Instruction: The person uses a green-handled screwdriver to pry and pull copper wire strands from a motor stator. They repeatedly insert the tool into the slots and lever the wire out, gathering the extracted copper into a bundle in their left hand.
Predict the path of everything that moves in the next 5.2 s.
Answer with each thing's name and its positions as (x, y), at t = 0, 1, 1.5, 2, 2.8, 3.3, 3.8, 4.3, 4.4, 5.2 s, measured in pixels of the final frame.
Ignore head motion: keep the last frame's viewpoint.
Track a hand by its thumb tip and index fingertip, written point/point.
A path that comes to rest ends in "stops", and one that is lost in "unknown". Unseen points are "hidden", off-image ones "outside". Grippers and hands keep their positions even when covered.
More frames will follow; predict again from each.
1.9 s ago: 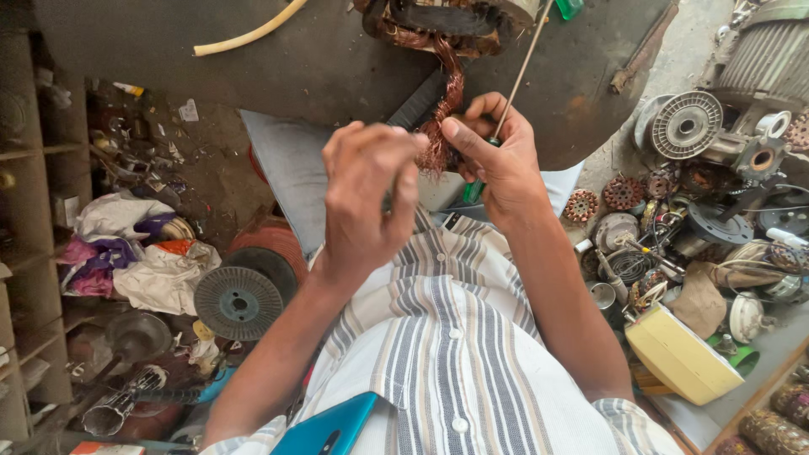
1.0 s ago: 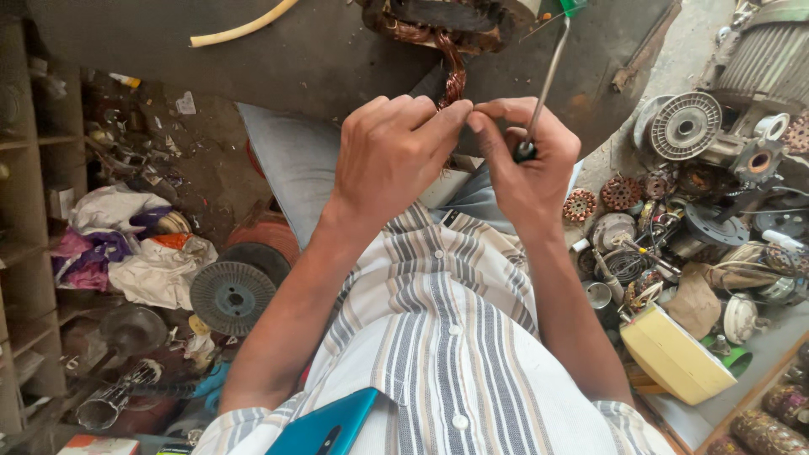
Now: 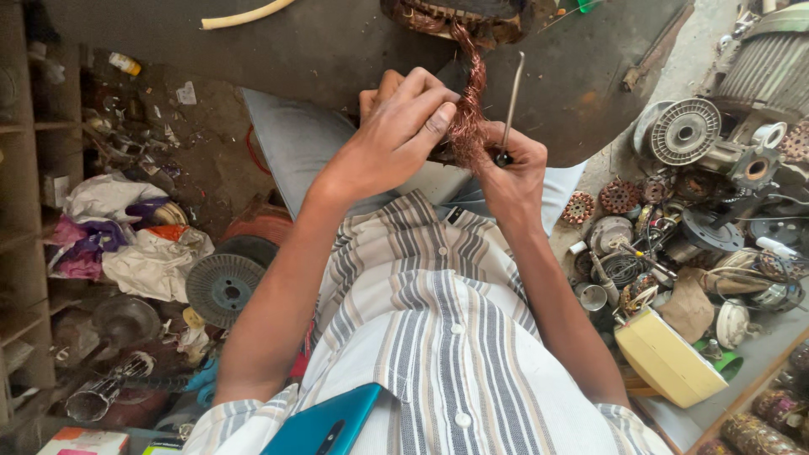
green-handled screwdriver: (509, 121) (543, 119) (538, 126) (632, 168) (529, 105) (529, 109) (510, 128) (560, 122) (562, 125) (551, 82)
copper wire bundle: (470, 107) (478, 96) (468, 81) (467, 77) (458, 113) stops
left hand: (451, 111)/(453, 105) (484, 111)/(469, 102) (483, 160)/(485, 131) (443, 162)/(464, 130) (423, 57)/(432, 24) (422, 62)/(436, 30) (433, 73)/(431, 42) (464, 43)/(451, 24) (471, 31)/(456, 24) (485, 127)/(479, 92)
right hand: (461, 134)/(461, 126) (547, 164)/(546, 125) (539, 166)/(550, 127) (620, 197)/(644, 163) (547, 141)/(548, 110) (545, 139)/(545, 108) (531, 160)/(540, 142) (568, 161)/(586, 147) (570, 164)/(589, 148) (497, 97)/(507, 89)

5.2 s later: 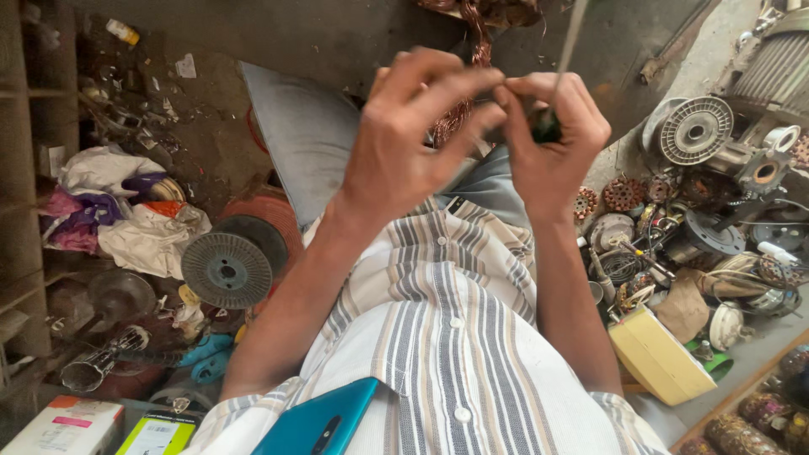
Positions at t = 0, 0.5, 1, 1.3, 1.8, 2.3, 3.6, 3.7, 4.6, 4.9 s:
green-handled screwdriver: (560, 73) (506, 97) (523, 93) (570, 122) (546, 110) (525, 98) (516, 96) (520, 98) (530, 92) (527, 83)
copper wire bundle: (463, 104) (461, 100) (452, 101) (444, 101) (478, 57) (432, 106) stops
left hand: (490, 118)/(486, 81) (445, 100)/(456, 78) (426, 91)/(422, 85) (422, 75)/(413, 66) (493, 141)/(483, 113) (397, 55)/(391, 18) (422, 58)/(424, 23) (427, 56)/(428, 18) (426, 51)/(428, 8) (424, 39)/outside
right hand: (503, 88)/(514, 79) (470, 126)/(473, 110) (497, 127)/(496, 112) (553, 135)/(556, 120) (528, 132)/(530, 117) (543, 143)/(548, 109) (530, 112)/(534, 107) (526, 112)/(536, 101) (557, 115)/(558, 104) (550, 110)/(553, 98)

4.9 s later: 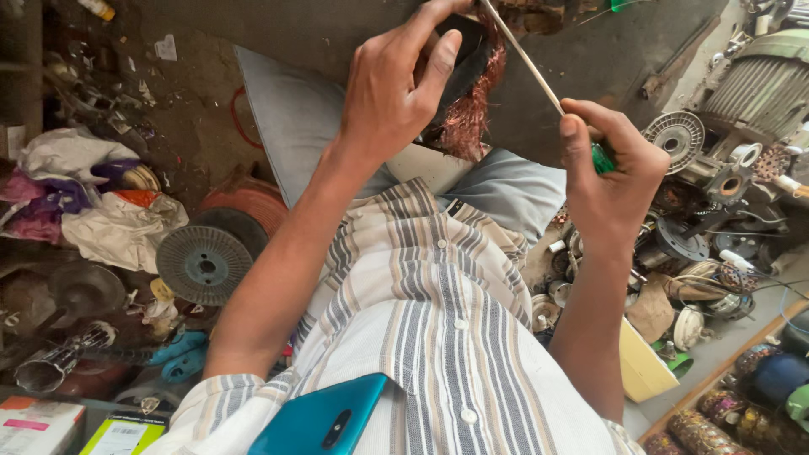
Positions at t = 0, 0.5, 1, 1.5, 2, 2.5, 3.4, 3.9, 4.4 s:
green-handled screwdriver: (547, 91) (535, 101) (577, 139) (560, 149) (555, 148) (560, 163) (538, 81) (534, 99) (581, 115)
left hand: (455, 36)/outside (497, 40)/(476, 33) (476, 9)/(458, 18) outside/(426, 39) outside/(439, 35) (453, 29)/(462, 25) (495, 142)/(501, 99) (475, 98)/(482, 79) (449, 71)/(436, 63)
right hand: (569, 120)/(572, 109) (543, 130)/(555, 118) (590, 161)/(602, 147) (573, 173)/(584, 165) (567, 176)/(578, 165) (583, 196)/(588, 178) (519, 88)/(523, 69) (491, 117)/(497, 107) (529, 131)/(529, 119)

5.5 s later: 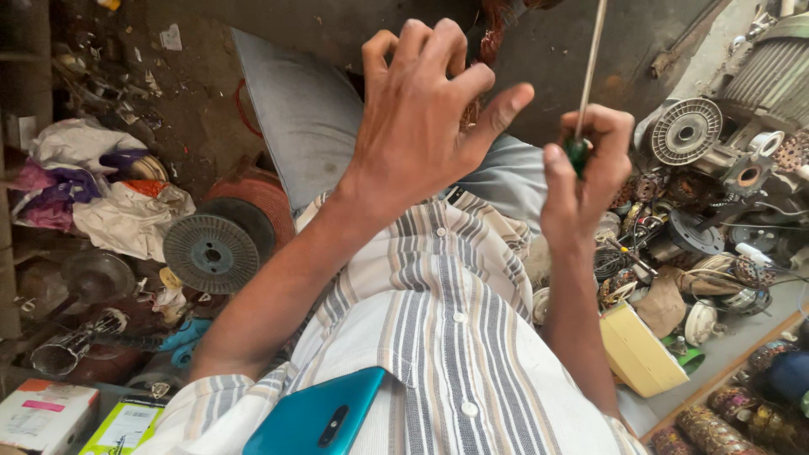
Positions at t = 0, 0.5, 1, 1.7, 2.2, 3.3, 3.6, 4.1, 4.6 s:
green-handled screwdriver: (585, 96) (551, 93) (559, 90) (574, 82) (531, 117) (579, 104) (560, 85) (575, 80) (575, 87)
copper wire bundle: (482, 70) (459, 83) (459, 83) (459, 83) (459, 83) (462, 58) (447, 85) stops
left hand: (527, 100)/(479, 97) (449, 5)/outside (447, 26)/outside (455, 27)/outside (447, 37)/(459, 1) (486, 121)/(491, 92) (423, 15)/outside (445, 28)/outside (449, 21)/outside
right hand: (552, 144)/(575, 127) (556, 129)/(578, 110) (558, 118)/(589, 94) (582, 107)/(602, 93) (555, 140)/(578, 123) (580, 134)/(614, 116) (563, 109)/(594, 89) (588, 103)/(611, 79) (577, 110)/(605, 89)

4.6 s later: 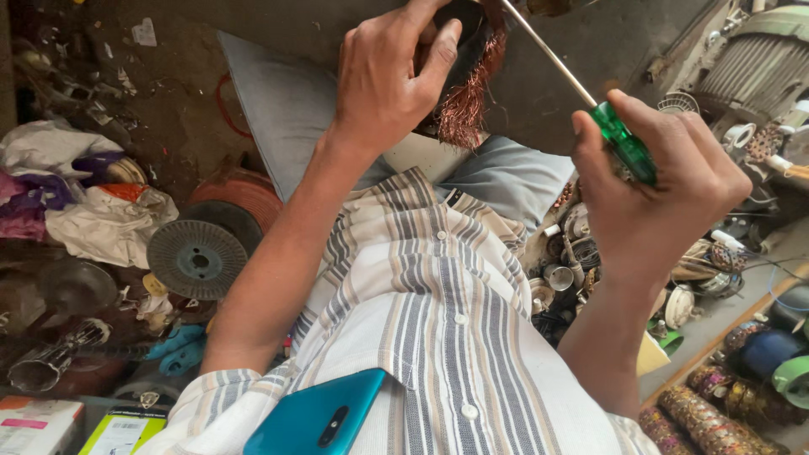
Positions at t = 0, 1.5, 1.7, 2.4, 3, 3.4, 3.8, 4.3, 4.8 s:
green-handled screwdriver: (585, 96) (596, 124) (615, 115) (562, 68) (544, 73) (547, 74) (558, 132) (560, 145) (595, 113)
copper wire bundle: (471, 91) (471, 91) (471, 91) (508, 55) (499, 91) (502, 89) (486, 87) (499, 44) (488, 59)
left hand: (455, 25)/outside (488, 2)/(453, 33) (497, 42)/(481, 43) (491, 88)/(493, 63) (480, 80)/(483, 65) (481, 81)/(475, 75) (464, 60)/(442, 59) (504, 126)/(507, 109) (475, 136)/(487, 122)
right hand: (586, 119)/(616, 100) (628, 167)/(628, 143) (657, 172)/(649, 145) (499, 83)/(501, 83) (492, 97)/(487, 91) (484, 94)/(490, 115) (511, 110)/(514, 77) (536, 121)/(534, 121) (584, 147)/(595, 115)

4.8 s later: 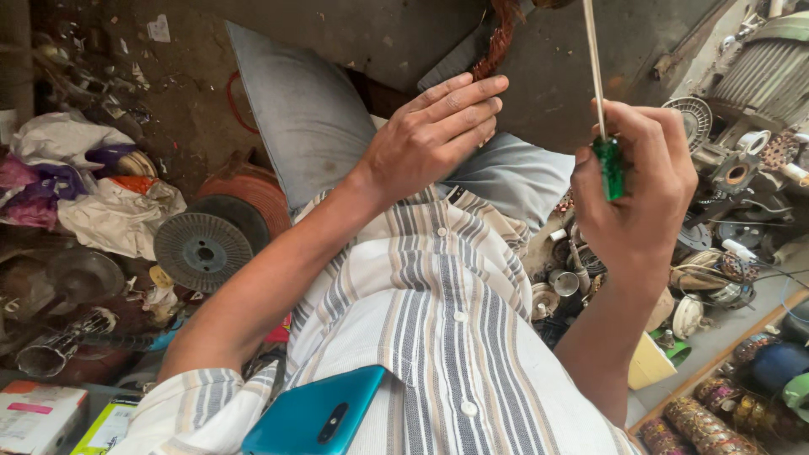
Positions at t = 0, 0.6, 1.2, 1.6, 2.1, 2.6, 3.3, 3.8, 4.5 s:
green-handled screwdriver: (600, 107) (589, 122) (629, 91) (624, 71) (623, 52) (623, 72) (627, 60) (592, 65) (650, 110)
copper wire bundle: (494, 53) (481, 79) stops
left hand: (479, 131)/(492, 117) (430, 114)/(420, 59) (475, 17)/outside (477, 29)/outside (476, 32)/outside (474, 33)/outside (481, 33)/outside (482, 35)/outside (485, 14)/(492, 4)
right hand: (588, 143)/(600, 110) (601, 170)/(623, 143) (627, 128)/(684, 119) (630, 89)/(732, 101) (637, 74)/(715, 85) (657, 94)/(693, 118) (658, 80)/(697, 102) (649, 94)/(665, 94) (714, 134)/(734, 129)

